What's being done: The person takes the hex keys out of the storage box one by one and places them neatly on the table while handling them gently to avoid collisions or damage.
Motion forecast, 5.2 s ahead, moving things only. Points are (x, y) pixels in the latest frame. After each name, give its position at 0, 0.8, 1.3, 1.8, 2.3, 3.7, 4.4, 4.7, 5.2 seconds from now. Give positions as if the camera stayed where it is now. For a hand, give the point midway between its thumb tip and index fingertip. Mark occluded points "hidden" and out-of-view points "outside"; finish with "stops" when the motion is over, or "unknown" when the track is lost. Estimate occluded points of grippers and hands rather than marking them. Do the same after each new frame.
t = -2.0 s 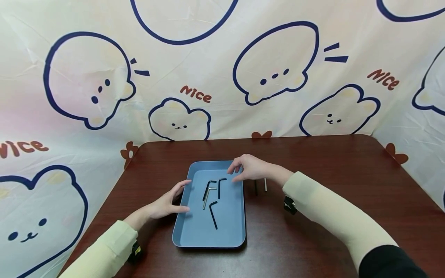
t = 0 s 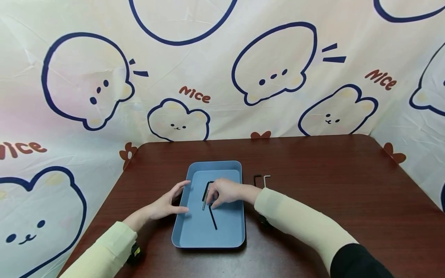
black hex key: (212, 215) (212, 217) (211, 217) (212, 212) (217, 202) (243, 185) (253, 181) (258, 180) (270, 178)
right hand: (205, 206) (205, 207) (205, 207) (207, 202) (213, 191) (238, 174) (249, 172) (255, 170) (266, 169)

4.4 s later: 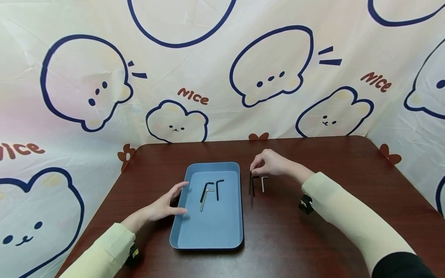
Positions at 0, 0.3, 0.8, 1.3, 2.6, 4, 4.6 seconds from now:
black hex key: (250, 182) (256, 181) (267, 179) (274, 181) (271, 186) (270, 181) (270, 181)
right hand: (247, 173) (253, 171) (264, 170) (271, 172) (266, 178) (252, 170) (239, 164)

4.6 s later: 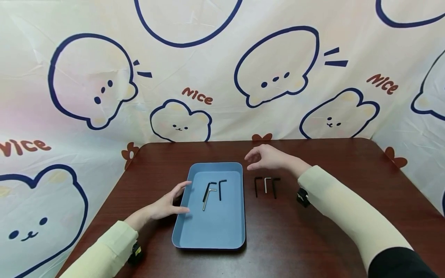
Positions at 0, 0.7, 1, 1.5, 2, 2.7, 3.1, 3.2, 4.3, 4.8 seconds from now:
right hand: (242, 165) (224, 170) (220, 174) (215, 180) (215, 183) (216, 184) (216, 183) (215, 183) (216, 180) (220, 177)

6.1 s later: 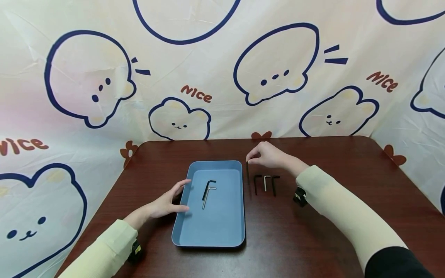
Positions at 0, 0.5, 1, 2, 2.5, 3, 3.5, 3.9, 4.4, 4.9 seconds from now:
black hex key: (248, 172) (259, 173) (272, 173) (289, 175) (292, 176) (293, 180) (286, 185) stops
right hand: (243, 164) (254, 163) (267, 164) (284, 165) (287, 166) (287, 171) (280, 175) (279, 176) (278, 176) (276, 169)

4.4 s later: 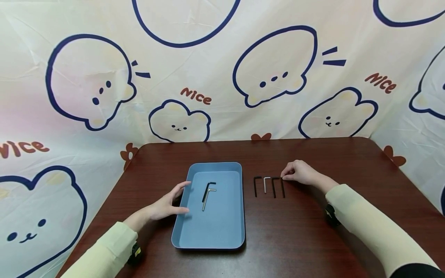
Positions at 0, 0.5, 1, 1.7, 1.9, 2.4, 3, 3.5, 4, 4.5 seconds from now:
right hand: (278, 178) (275, 171) (265, 166) (252, 161) (248, 161) (236, 163) (225, 171) (216, 177) (210, 183) (206, 191)

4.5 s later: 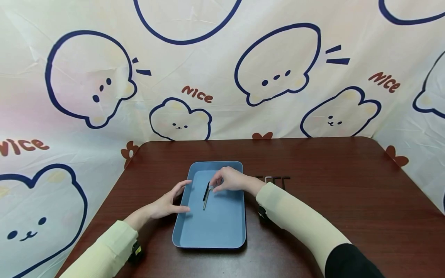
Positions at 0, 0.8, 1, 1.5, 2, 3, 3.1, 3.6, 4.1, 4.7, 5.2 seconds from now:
silver hex key: (207, 198) (210, 202) (211, 202) (213, 203) (212, 204) (215, 200) (215, 199) (219, 192) (230, 185) (248, 177) (259, 174)
right hand: (207, 190) (206, 193) (206, 192) (207, 193) (208, 194) (208, 188) (208, 188) (213, 180) (224, 174) (242, 165) (253, 162)

